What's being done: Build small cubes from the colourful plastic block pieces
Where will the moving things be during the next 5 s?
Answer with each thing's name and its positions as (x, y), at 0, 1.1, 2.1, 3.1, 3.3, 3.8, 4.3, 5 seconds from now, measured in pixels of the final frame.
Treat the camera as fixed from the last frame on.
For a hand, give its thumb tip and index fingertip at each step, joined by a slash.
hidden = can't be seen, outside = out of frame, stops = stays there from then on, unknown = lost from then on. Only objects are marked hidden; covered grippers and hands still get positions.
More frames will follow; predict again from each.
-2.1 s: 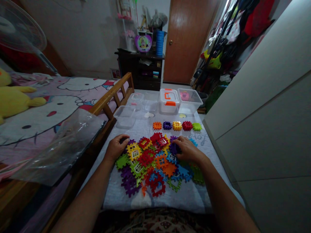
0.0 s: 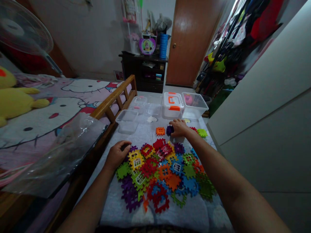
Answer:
solid green block piece: (189, 171) (188, 171) (193, 168) (161, 162) (160, 162) (158, 160) (160, 160) (165, 161)
green window block piece: (189, 159) (189, 159) (189, 159) (189, 159) (188, 157) (188, 158) (189, 155) (179, 164)
left hand: (131, 146)/(131, 145) (131, 146)/(130, 144) (131, 145)/(131, 143) (165, 172)/(168, 153) (164, 170)/(166, 150) (163, 168)/(161, 154) (168, 171)/(164, 154) (174, 172)/(166, 155)
right hand: (171, 135)/(169, 125) (200, 179)/(189, 169) (198, 157)/(194, 158) (194, 161)/(189, 152) (192, 162)/(188, 157) (190, 159)/(187, 153) (189, 160)/(185, 150) (183, 166)/(177, 157)

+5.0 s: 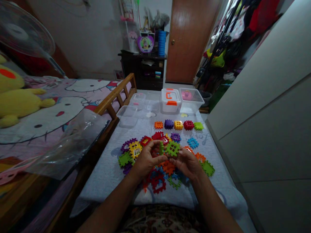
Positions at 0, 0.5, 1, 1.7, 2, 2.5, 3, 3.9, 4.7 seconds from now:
solid green block piece: (161, 149) (164, 152) (164, 155) (163, 157) (162, 157) (161, 157) (158, 156) stops
green window block piece: (172, 149) (169, 152) (168, 154) (166, 155) (166, 155) (170, 153) (191, 141) (202, 136) (201, 132)
left hand: (168, 157)/(163, 144) (168, 158)/(165, 145) (163, 161)/(164, 150) (164, 164)/(164, 149) (162, 165)/(164, 149) (162, 164)/(163, 149) (160, 162)/(162, 147) stops
right hand: (178, 153)/(172, 146) (169, 159)/(168, 145) (168, 162)/(167, 148) (167, 165)/(165, 147) (166, 164)/(164, 148) (172, 158)/(172, 146) (191, 146)/(191, 136) (207, 141)/(204, 132) (204, 138)/(202, 130)

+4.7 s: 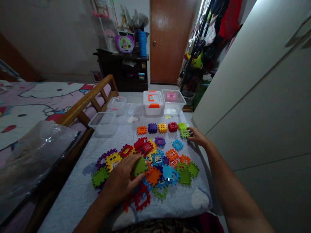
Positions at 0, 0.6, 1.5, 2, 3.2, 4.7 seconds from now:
solid green block piece: (139, 166) (145, 164) (146, 166) (130, 143) (130, 131) (130, 131)
green window block piece: (185, 133) (174, 141) (149, 166) hidden hidden hidden
left hand: (141, 172)/(142, 157) (147, 170)/(148, 155) (147, 174)/(151, 158) (132, 150)/(133, 140) (127, 139)/(128, 131) (113, 134)/(115, 128)
right hand: (188, 138)/(186, 130) (178, 149)/(176, 139) (152, 178)/(149, 160) (173, 153)/(173, 140) (189, 149)/(189, 145) (189, 149)/(189, 146)

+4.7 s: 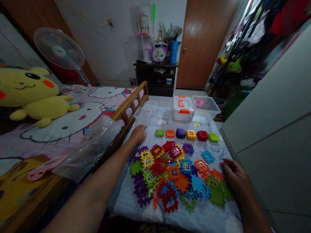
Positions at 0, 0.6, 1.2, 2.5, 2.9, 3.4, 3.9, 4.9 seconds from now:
solid green block piece: (217, 195) (217, 195) (216, 194) (186, 177) (180, 169) (178, 170) (183, 172) (178, 176)
green window block piece: (213, 184) (213, 184) (213, 184) hidden (212, 183) (218, 174) (197, 176) (194, 176)
left hand: (145, 133)/(146, 127) (154, 150)/(154, 146) (144, 156)/(143, 151) (187, 187)/(187, 165) (181, 180)/(181, 162) (180, 181)/(179, 160) (189, 186)/(184, 165) (179, 185)/(182, 165)
right hand: (223, 165)/(222, 161) (223, 166)/(222, 161) (223, 192)/(219, 183) (198, 181)/(194, 175) (218, 184)/(215, 180) (224, 174)/(226, 174) (191, 175)/(191, 170) (205, 167)/(190, 167)

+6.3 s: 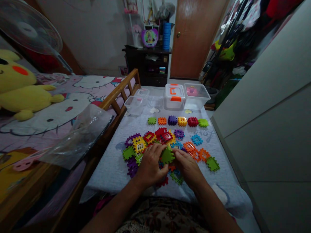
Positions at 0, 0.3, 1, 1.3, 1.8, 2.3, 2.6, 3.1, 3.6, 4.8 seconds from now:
solid green block piece: (167, 156) (167, 156) (163, 156) (164, 156) (165, 154) (151, 120) stops
solid green block piece: (212, 164) (212, 164) (212, 164) (212, 164) (212, 164) (212, 164) (212, 164) (212, 164) (212, 164) (222, 170)
left hand: (164, 163)/(169, 148) (164, 163)/(169, 147) (158, 164)/(164, 148) (160, 163)/(166, 149) (160, 160)/(167, 147) (147, 126)/(150, 118) (147, 124)/(151, 119) (149, 125)/(152, 118) (148, 124)/(151, 112) (150, 124)/(146, 114)
right hand: (175, 152)/(169, 150) (173, 156)/(171, 153) (168, 164)/(164, 148) (169, 163)/(165, 149) (168, 160)/(164, 144) (192, 144)/(190, 138) (193, 145)/(190, 141) (192, 146)/(188, 143) (198, 144)/(194, 139) (220, 175)/(220, 157)

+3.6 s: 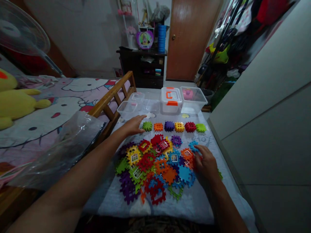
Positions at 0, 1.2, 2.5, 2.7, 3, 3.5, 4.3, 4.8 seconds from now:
solid green block piece: (220, 175) (223, 180) (196, 158) (196, 156) (180, 141) (145, 125) stops
left hand: (143, 131)/(146, 118) (145, 132)/(141, 120) (125, 149)/(127, 144) (119, 147)/(125, 144) (115, 146)/(123, 143) (118, 145)/(124, 144) (120, 146)/(124, 144) (121, 147)/(124, 145)
right hand: (196, 152)/(192, 147) (220, 185)/(220, 166) (194, 163)/(194, 153) (194, 160)/(195, 153) (180, 147)/(178, 136) (148, 128)/(148, 122) (147, 128)/(147, 120) (149, 150)/(143, 148)

